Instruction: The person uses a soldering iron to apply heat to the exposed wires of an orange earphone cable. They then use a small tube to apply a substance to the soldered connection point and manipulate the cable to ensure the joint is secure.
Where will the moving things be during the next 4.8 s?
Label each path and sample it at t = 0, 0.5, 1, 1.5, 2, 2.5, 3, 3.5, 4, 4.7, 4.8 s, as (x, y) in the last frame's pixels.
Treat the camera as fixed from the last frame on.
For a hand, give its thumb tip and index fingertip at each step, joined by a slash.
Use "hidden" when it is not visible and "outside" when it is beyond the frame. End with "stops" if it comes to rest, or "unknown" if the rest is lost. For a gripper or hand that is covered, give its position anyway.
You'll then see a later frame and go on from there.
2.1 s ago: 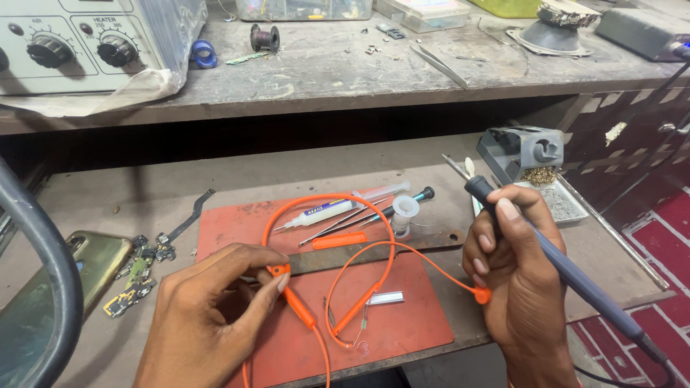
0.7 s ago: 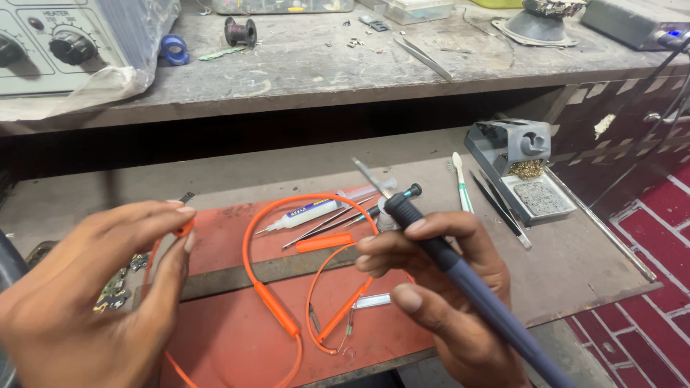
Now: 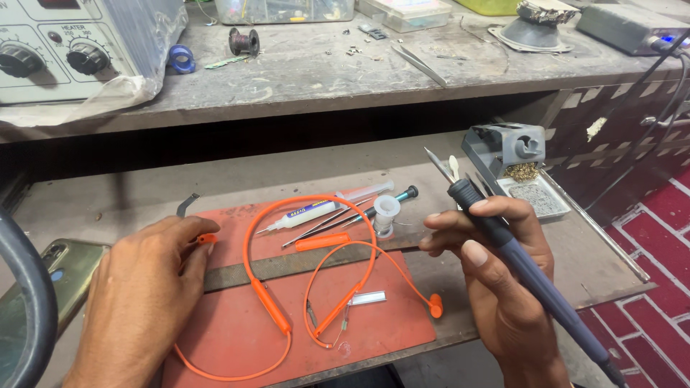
blue-grey soldering iron: (517, 259) (520, 262) (515, 262) (515, 266) (511, 273) (511, 278) (505, 287) (502, 284) (510, 279) (520, 275) (520, 274)
orange neckband earphones: (296, 275) (338, 271) (298, 273) (296, 274) (286, 272) (282, 274) (279, 274) (280, 274) (288, 258) (310, 272) (310, 273)
left hand: (205, 245)/(208, 229) (322, 281)/(324, 253) (425, 326)/(431, 313) (423, 314)/(438, 293) (410, 297)/(418, 266) (418, 295)/(419, 270) (412, 292)/(416, 268) (410, 297)/(417, 266) (389, 303)/(401, 263) (325, 283)/(329, 263) (316, 287)/(320, 271)
right hand: (472, 250)/(476, 208) (475, 248)/(476, 209) (473, 252)/(473, 212) (466, 260)/(472, 218) (447, 279)/(468, 232) (441, 287)/(472, 236) (432, 292)/(464, 244) (432, 292)/(465, 236) (465, 273)/(467, 230) (507, 241)/(464, 225) (507, 240)/(465, 230)

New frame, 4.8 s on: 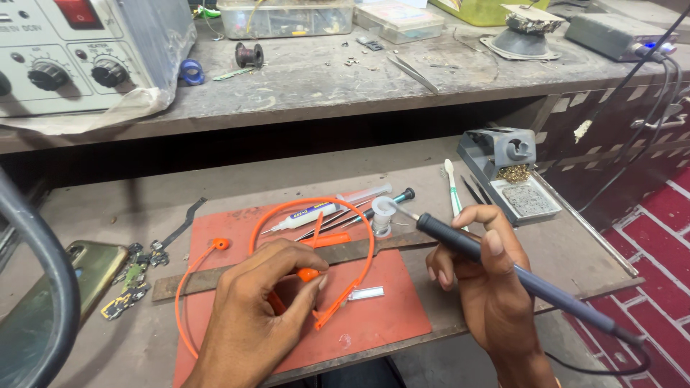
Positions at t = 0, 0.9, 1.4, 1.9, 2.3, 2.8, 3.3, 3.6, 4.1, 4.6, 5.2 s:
blue-grey soldering iron: (509, 267) (477, 268) (479, 270) (476, 269) (475, 264) stops
orange neckband earphones: (310, 269) (317, 259) (319, 257) (318, 257) (317, 260) (317, 259) (318, 260) (319, 260) (318, 258) (312, 255) (310, 261)
left hand: (317, 282)/(320, 267) (327, 293)/(323, 280) (334, 293)/(323, 275) (317, 279)/(321, 265) (307, 272)/(309, 261) (308, 274)/(310, 263) (308, 277)/(310, 263) (305, 276)/(309, 263) (305, 283)/(307, 258) (297, 309)/(313, 263) (283, 286)/(290, 261)
right hand: (495, 235)/(457, 228) (428, 254)/(434, 237) (427, 254)/(432, 238) (420, 258)/(422, 237) (421, 259)/(424, 238) (421, 257)/(424, 238) (421, 257)/(424, 237) (422, 253)/(423, 234) (426, 251)/(426, 230) stops

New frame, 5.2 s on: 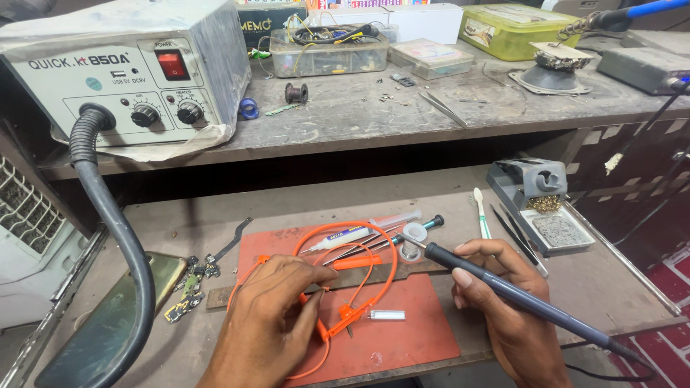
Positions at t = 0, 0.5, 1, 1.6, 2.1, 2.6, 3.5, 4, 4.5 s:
orange neckband earphones: (345, 280) (346, 274) (344, 275) (339, 275) (321, 275) (318, 278) (311, 285) (308, 290) (311, 276)
left hand: (319, 302)/(327, 278) (357, 336)/(343, 289) (355, 333)/(356, 306) (342, 320)/(342, 308) (321, 328)/(324, 310) (326, 321)/(320, 312) (322, 344)/(318, 332) (323, 350)/(317, 334) (339, 319)/(327, 304)
right hand: (458, 276)/(455, 254) (460, 273)/(457, 252) (460, 275)/(458, 252) (462, 275)/(461, 252) (462, 275)/(460, 252) (446, 283)/(442, 256) (460, 268)/(447, 253) stops

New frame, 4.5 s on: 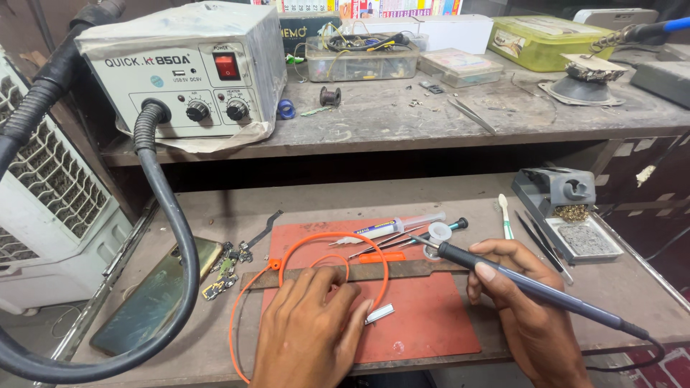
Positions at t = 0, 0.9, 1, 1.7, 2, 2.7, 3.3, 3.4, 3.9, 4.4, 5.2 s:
blue-grey soldering iron: (522, 281) (550, 276) (570, 269) (677, 240) outside outside (657, 184) (654, 185) (649, 196) (652, 201) (642, 202)
left hand: (365, 309)/(354, 294) (484, 259)/(485, 246) (499, 252)/(501, 242) (587, 231)/(579, 212) (612, 225)/(610, 201) (606, 214)/(620, 180) (549, 225)/(587, 179) (542, 225)/(584, 179) (555, 217)/(588, 182) (568, 222)/(589, 183) (574, 211)/(592, 183)
right hand: (484, 268)/(472, 254) (497, 266)/(490, 246) (510, 258)/(505, 238) (632, 234)/(617, 224) (677, 218)/(656, 213) (663, 187)/(661, 187) (619, 185)/(625, 186) (618, 184)/(623, 187) (616, 195)/(621, 198) (600, 198)/(615, 199) (593, 211)/(628, 215)

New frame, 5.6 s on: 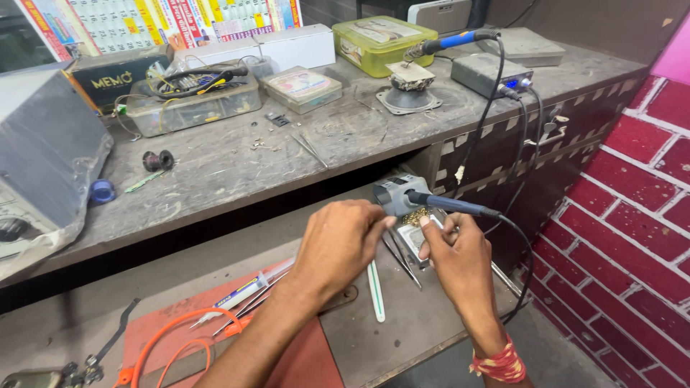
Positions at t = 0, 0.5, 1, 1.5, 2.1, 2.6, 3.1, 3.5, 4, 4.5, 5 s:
orange neckband earphones: (181, 347) (181, 347) (181, 347) (181, 347) (181, 347) (181, 347) (181, 347) (153, 364) (167, 345) (182, 326) (179, 324)
left hand: (390, 221)/(381, 224) (311, 251)/(316, 244) (278, 277)/(291, 261) (243, 311)/(255, 289) (221, 325)/(223, 316) (228, 324)/(236, 311) (237, 340)/(230, 309) (256, 382)/(231, 377) (249, 351)/(248, 345) (238, 321)/(242, 304) (233, 323)/(238, 296)
right hand: (424, 220)/(436, 239) (342, 264)/(343, 250) (299, 291)/(302, 252) (278, 294)/(272, 264) (239, 324)/(247, 293) (241, 318)/(239, 299) (243, 301)/(239, 292) (244, 299)/(244, 292) (239, 293)/(240, 281) (246, 295)/(241, 301) (248, 298)/(252, 316)

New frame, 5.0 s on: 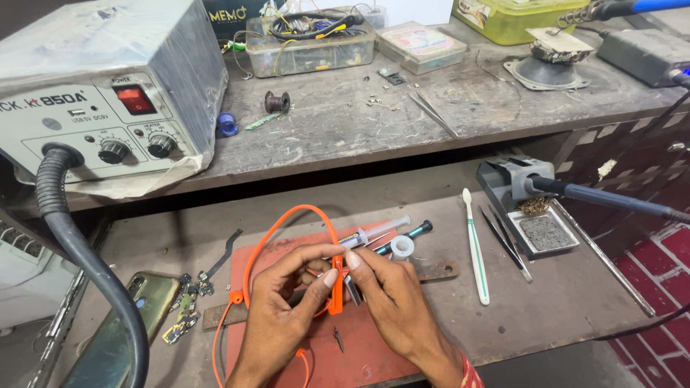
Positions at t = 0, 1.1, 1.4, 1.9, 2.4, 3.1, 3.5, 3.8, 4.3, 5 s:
orange neckband earphones: (307, 269) (298, 269) (296, 259) (294, 253) (294, 252) (292, 257) (292, 259) (293, 260) (295, 264) (302, 266)
left hand: (335, 278)/(341, 252) (341, 298)/(345, 254) (341, 298)/(346, 259) (338, 306)/(348, 259) (334, 306)/(349, 260) (334, 305)/(329, 236) (334, 303)/(330, 240) (340, 303)/(337, 244) (311, 272)/(333, 252) (316, 284)/(332, 286)
right hand: (354, 257)/(350, 274) (343, 271)/(341, 277) (342, 274)/(336, 271) (344, 276)/(339, 278) (344, 276)/(339, 277) (350, 266)/(343, 277) (354, 269)/(344, 282) (348, 285)/(339, 282) (354, 281)/(343, 280) (361, 275)/(352, 274)

